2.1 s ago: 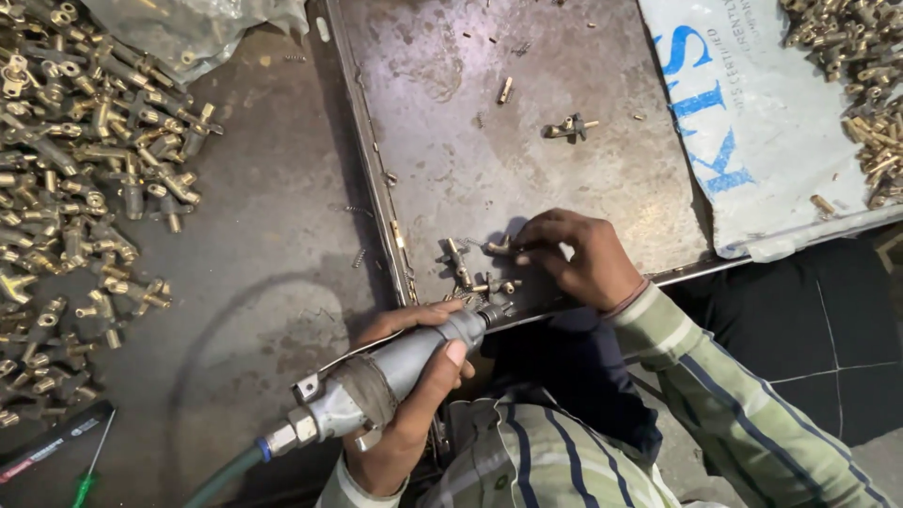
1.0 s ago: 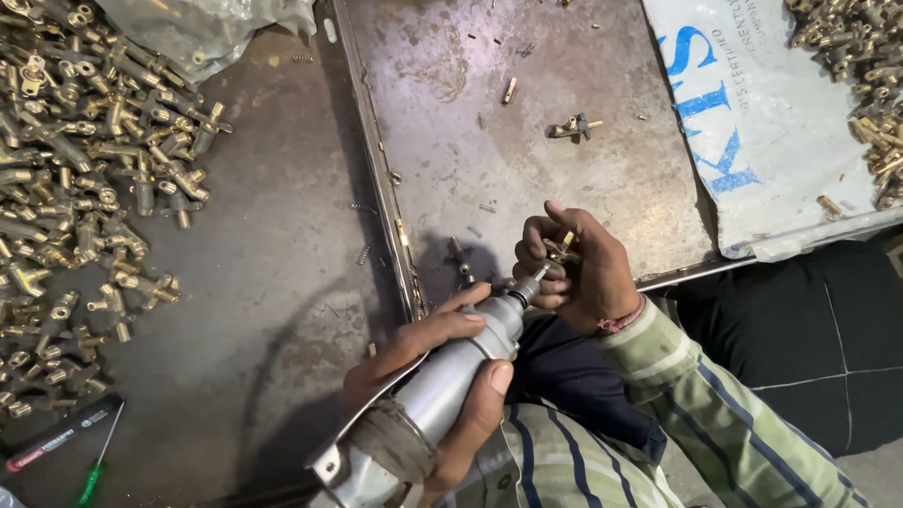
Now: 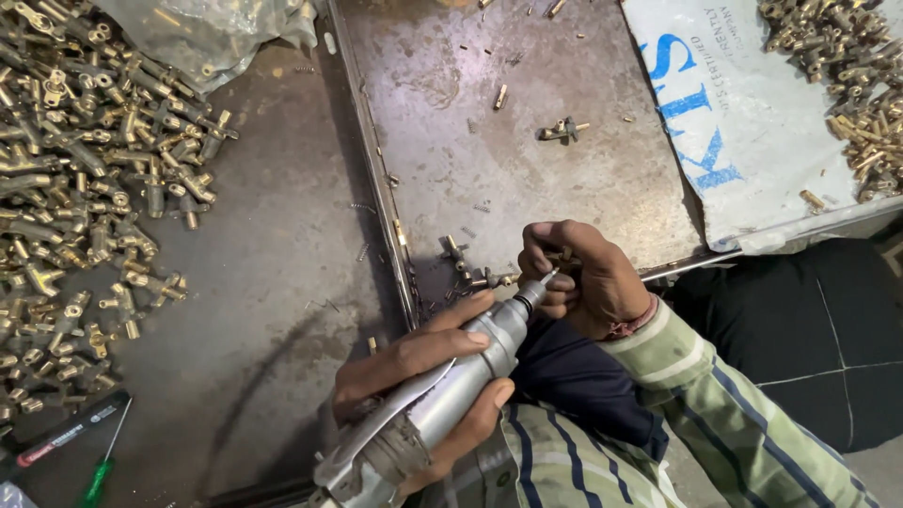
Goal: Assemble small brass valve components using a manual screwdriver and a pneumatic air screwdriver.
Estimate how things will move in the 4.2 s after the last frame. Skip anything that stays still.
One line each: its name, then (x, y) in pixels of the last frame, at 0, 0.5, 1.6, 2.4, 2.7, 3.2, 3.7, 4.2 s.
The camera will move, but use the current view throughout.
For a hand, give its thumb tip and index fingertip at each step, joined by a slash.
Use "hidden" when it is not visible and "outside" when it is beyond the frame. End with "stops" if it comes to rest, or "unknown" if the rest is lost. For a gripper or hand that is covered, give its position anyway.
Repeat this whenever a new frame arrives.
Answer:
silver pneumatic screwdriver: (430, 404) (438, 420) (422, 389) (421, 388) (412, 387) (458, 406) (397, 396) (416, 377)
brass valve body: (563, 260) (482, 239) hidden hidden hidden hidden hidden hidden
brass valve body: (490, 279) (490, 279) (552, 254) (556, 261) (554, 258) hidden hidden hidden
brass valve body: (456, 257) (456, 257) (456, 257) (456, 257) (456, 257) (456, 257) (502, 238) (545, 247)
left hand: (505, 393)/(475, 340) (505, 400)/(492, 351) (492, 362)/(468, 313) (497, 373)/(470, 316) (488, 363)/(466, 317) (517, 400)/(503, 353) (467, 383)/(452, 346) (489, 353)/(465, 302)
right hand: (545, 227)/(554, 268) (526, 210)/(505, 193) (549, 218)/(537, 263) (549, 224)/(545, 267) (547, 226)/(546, 266) (485, 209)/(475, 195) (512, 247)/(496, 229) (547, 216)/(539, 255)

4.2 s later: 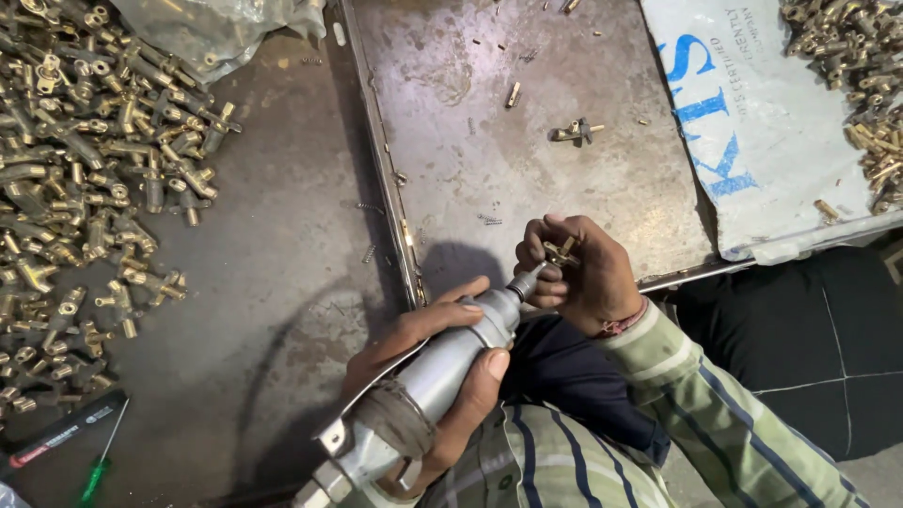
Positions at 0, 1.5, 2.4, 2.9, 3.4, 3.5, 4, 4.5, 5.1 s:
silver pneumatic screwdriver: (423, 384) (435, 396) (370, 384) (414, 381) (412, 385) (400, 371) (390, 356) (410, 362) (259, 289)
brass valve body: (576, 133) (576, 133) (504, 234) (556, 247) (569, 256) (570, 256) (564, 258) (481, 220) hidden
left hand: (498, 360)/(474, 307) (500, 389)/(491, 339) (439, 366)/(422, 328) (488, 353)/(465, 306) (504, 365)/(477, 312) (476, 348)/(450, 300) (434, 323)/(435, 287) (460, 339)/(456, 306) (282, 266)/(282, 313)
right hand: (557, 218)/(547, 258) (516, 243)/(536, 251) (495, 234)/(492, 229) (554, 207)/(538, 251) (562, 211)/(555, 263) (571, 209)/(556, 260) (568, 214)/(556, 259) (506, 224)/(497, 211) (530, 245)/(525, 255)

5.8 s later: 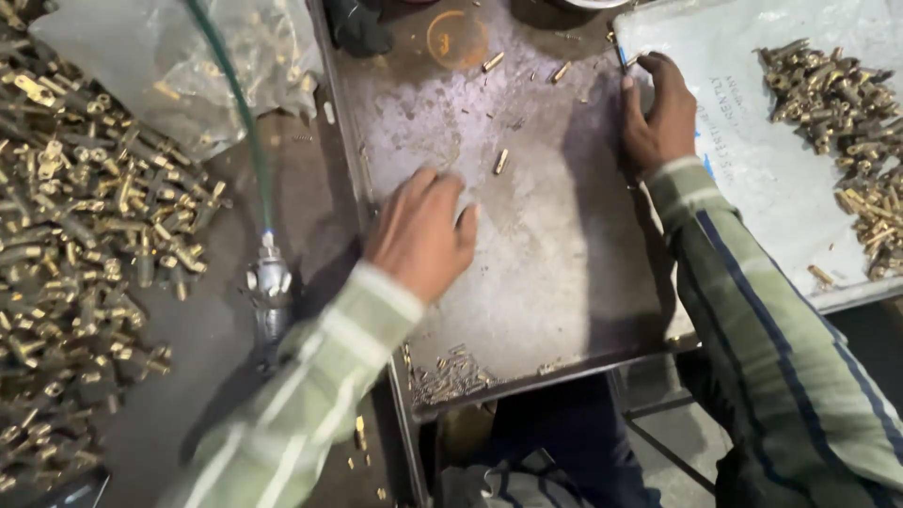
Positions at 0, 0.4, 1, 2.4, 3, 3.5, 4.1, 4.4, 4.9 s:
bunch of small springs and pins: (449, 375) (449, 375) (449, 375) (470, 367) (498, 363) (572, 341) (588, 328) (639, 297) (721, 249)
left hand: (471, 210)/(457, 194) (523, 42)/(517, 14) (480, 208)/(477, 197) (434, 369)/(444, 332) (464, 387)/(463, 335) (557, 393)/(546, 351) (543, 356)/(521, 357) (598, 308)/(593, 301) (534, 285)/(533, 259)
right hand: (630, 79)/(644, 60) (599, 39)/(609, 12) (526, 155)/(511, 136) (504, 374)/(504, 341) (509, 370)/(501, 327) (575, 332)/(574, 322) (620, 303)/(586, 305) (595, 289)/(552, 275) (736, 228)/(729, 210)

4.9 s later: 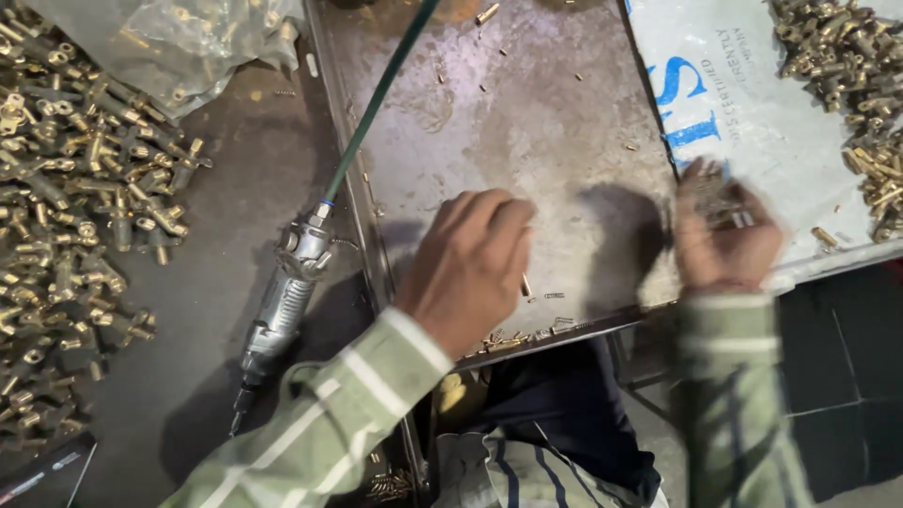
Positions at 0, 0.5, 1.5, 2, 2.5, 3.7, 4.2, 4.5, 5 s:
handful of small brass pins: (515, 336) (515, 336) hidden hidden hidden (568, 279) (568, 278) (562, 285) (547, 280)
left hand: (532, 242)/(531, 213) (496, 262)/(495, 260) (497, 285)/(509, 258) (504, 331)/(495, 298) (511, 315)/(516, 313) (474, 321)/(467, 302) (524, 317)/(530, 308) (512, 325)/(513, 318) (527, 261)/(523, 251)
right hand: (741, 186)/(734, 166) outside/(891, 152) (548, 290)/(546, 273) (538, 311)/(532, 300) (578, 197)/(522, 206) (572, 246)/(568, 263) (588, 244)/(566, 258) (581, 247)/(562, 266) (569, 255)/(546, 262)

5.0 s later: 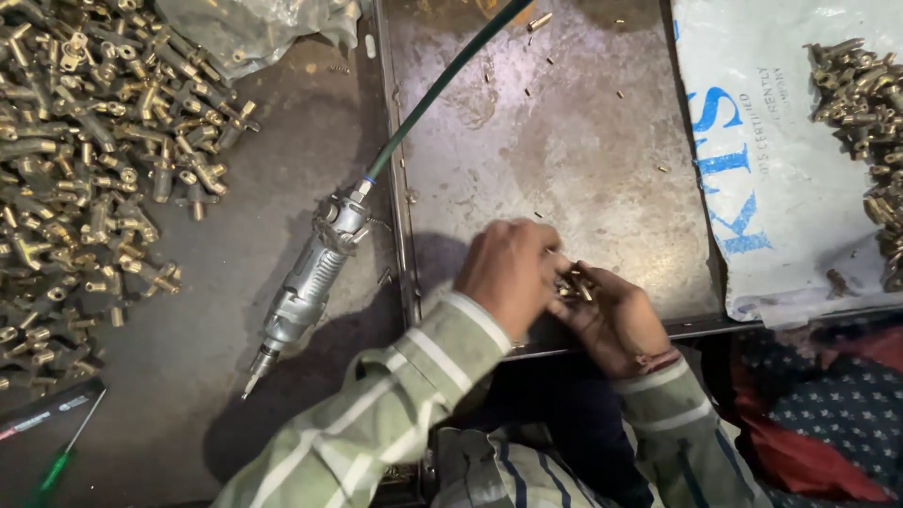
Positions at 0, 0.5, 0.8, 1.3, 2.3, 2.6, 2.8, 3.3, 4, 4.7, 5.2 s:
handful of tiny brass screws: hidden hidden hidden hidden hidden (580, 280) hidden hidden hidden (632, 45) (646, 29)
left hand: (560, 263)/(557, 253) (480, 289)/(483, 274) (468, 317)/(468, 328) (505, 296)/(512, 288) (517, 319)/(509, 311) (526, 244)/(529, 238) (541, 207)/(540, 211) (534, 75)/(532, 67) (577, 51)/(582, 40) (495, 13)/(484, 15) (504, 45)/(505, 28)
right hand: (594, 265)/(571, 268) outside (581, 283)/(574, 269) (542, 310)/(526, 284) (561, 294)/(539, 299) (594, 262)/(575, 270) (627, 217)/(607, 232) (677, 151)/(680, 146) (654, 44)/(662, 39) (651, 25)/(632, 26) (563, 32)/(570, 23)

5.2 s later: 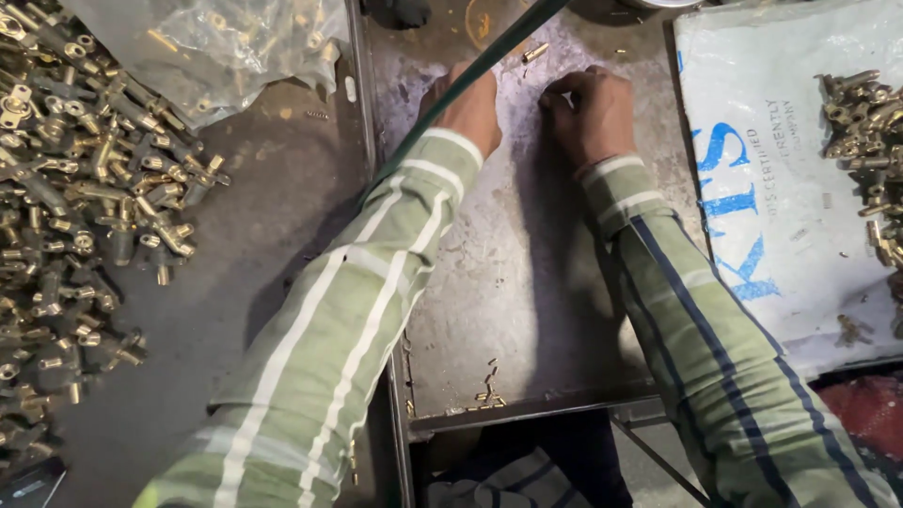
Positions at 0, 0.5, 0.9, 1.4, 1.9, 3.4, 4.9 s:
handful of tiny brass screws: (630, 98) (645, 82) (625, 158) (598, 259) (569, 365) (537, 379) hidden
left hand: (482, 115)/(483, 97) (526, 48)/(508, 59) (534, 84)/(529, 56) (554, 339)/(557, 308) (489, 400)/(492, 400) (468, 358)/(465, 350) (478, 387)/(464, 389)
right hand: (544, 98)/(551, 89) (660, 47)/(648, 66) (625, 61)/(625, 56) (561, 278)/(523, 279) (589, 331)/(564, 343) (538, 370)/(522, 367) (495, 419)/(498, 406)

